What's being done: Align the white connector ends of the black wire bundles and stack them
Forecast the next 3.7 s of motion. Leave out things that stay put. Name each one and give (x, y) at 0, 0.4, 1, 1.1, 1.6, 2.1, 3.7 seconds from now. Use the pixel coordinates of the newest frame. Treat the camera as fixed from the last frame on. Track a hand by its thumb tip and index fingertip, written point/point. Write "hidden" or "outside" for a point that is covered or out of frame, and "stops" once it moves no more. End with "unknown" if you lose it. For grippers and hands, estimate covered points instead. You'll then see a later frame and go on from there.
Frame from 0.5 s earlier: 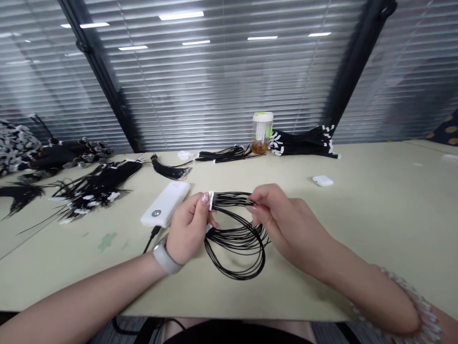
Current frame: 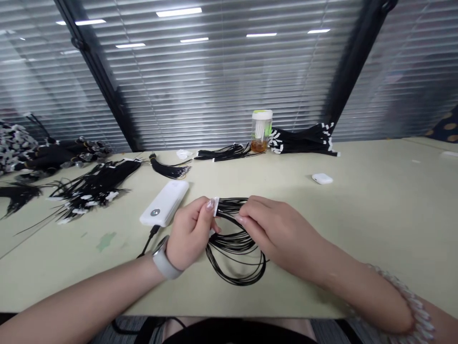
black wire bundle with white connectors: (235, 240) (235, 241) (235, 241) (235, 241) (235, 242) (234, 248) (235, 252)
left hand: (213, 202)/(215, 226) (212, 201)/(215, 225) (213, 202)/(216, 228) (213, 202)/(216, 229) (213, 202)/(216, 229) (214, 207)/(217, 232) (221, 207)/(221, 231)

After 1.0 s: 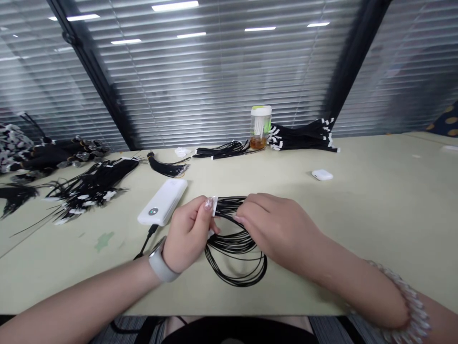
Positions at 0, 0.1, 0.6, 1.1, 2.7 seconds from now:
black wire bundle with white connectors: (235, 240) (235, 240) (235, 241) (234, 246) (234, 250)
left hand: (211, 200)/(215, 227) (212, 201)/(215, 228) (211, 201)/(214, 228) (213, 205)/(216, 231) (220, 205)/(220, 230)

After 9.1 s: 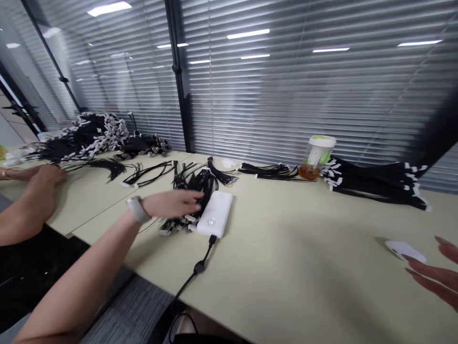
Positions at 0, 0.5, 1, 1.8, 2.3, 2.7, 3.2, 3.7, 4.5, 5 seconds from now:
black wire bundle with white connectors and loose ends: (183, 174) (184, 171) (221, 124) (293, 238) (296, 226) (314, 235) (293, 240) (281, 256) (283, 259) (283, 252)
left hand: (198, 207)/(205, 195) (180, 183)/(178, 178) (208, 53)/(202, 38) (263, 223)/(263, 214) (254, 206)/(252, 203) (260, 222)/(257, 216) (263, 203)/(257, 222) (264, 208)/(256, 226) (265, 208)/(255, 226) (259, 205)/(250, 223)

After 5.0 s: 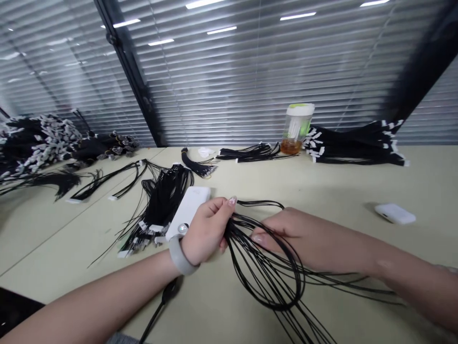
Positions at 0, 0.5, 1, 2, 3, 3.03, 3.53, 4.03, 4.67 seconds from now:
black wire bundle with white connectors and loose ends: (266, 263) (269, 265) (266, 253) (297, 321) (306, 326) (306, 321) (304, 303) (309, 319) (315, 309)
left hand: (236, 199)/(229, 222) (240, 204)/(232, 225) (233, 199)/(230, 219) (267, 251)/(264, 275) (267, 249)/(263, 276) (264, 244)/(260, 272) (256, 234)/(253, 261) (263, 244)/(258, 268) (262, 242)/(258, 270)
right hand: (256, 242)/(278, 256) (244, 232)/(253, 252) (299, 192)/(306, 198) (285, 265)/(286, 284) (283, 253)/(290, 262) (285, 252)/(293, 254) (289, 292)/(326, 315) (278, 292)/(292, 319) (343, 240)/(345, 244)

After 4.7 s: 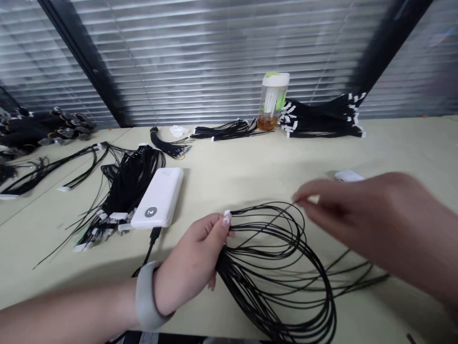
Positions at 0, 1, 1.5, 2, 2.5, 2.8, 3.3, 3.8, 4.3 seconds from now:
black wire bundle with white connectors and loose ends: (278, 268) (268, 279) (271, 284) (271, 286) (271, 289) stops
left hand: (233, 216)/(230, 242) (235, 220)/(230, 248) (238, 225)/(231, 252) (238, 225)/(230, 254) (241, 230)/(234, 257) (243, 230)/(237, 254) (242, 229)/(238, 256) (242, 231)/(235, 257) (244, 237)/(235, 263)
right hand: (306, 204)/(308, 207) (262, 225)/(260, 233) (261, 226)/(269, 226) (263, 231)/(261, 231) (262, 236)/(267, 232) (260, 229)/(268, 229) (263, 233)/(271, 232) (262, 230)/(270, 227) (256, 233)/(263, 237)

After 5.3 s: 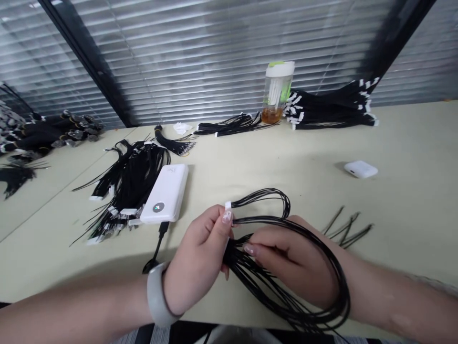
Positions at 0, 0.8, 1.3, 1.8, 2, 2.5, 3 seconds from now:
left hand: (233, 212)/(230, 236) (240, 221)/(234, 243) (237, 210)/(235, 234) (238, 210)/(233, 235) (238, 210)/(232, 237) (238, 212)/(235, 238) (239, 214)/(236, 239)
right hand: (252, 249)/(267, 273) (250, 256)/(270, 271) (290, 217)/(302, 227) (325, 159)/(312, 134) (273, 205)/(268, 210) (268, 218)/(267, 230) (269, 222)/(271, 233)

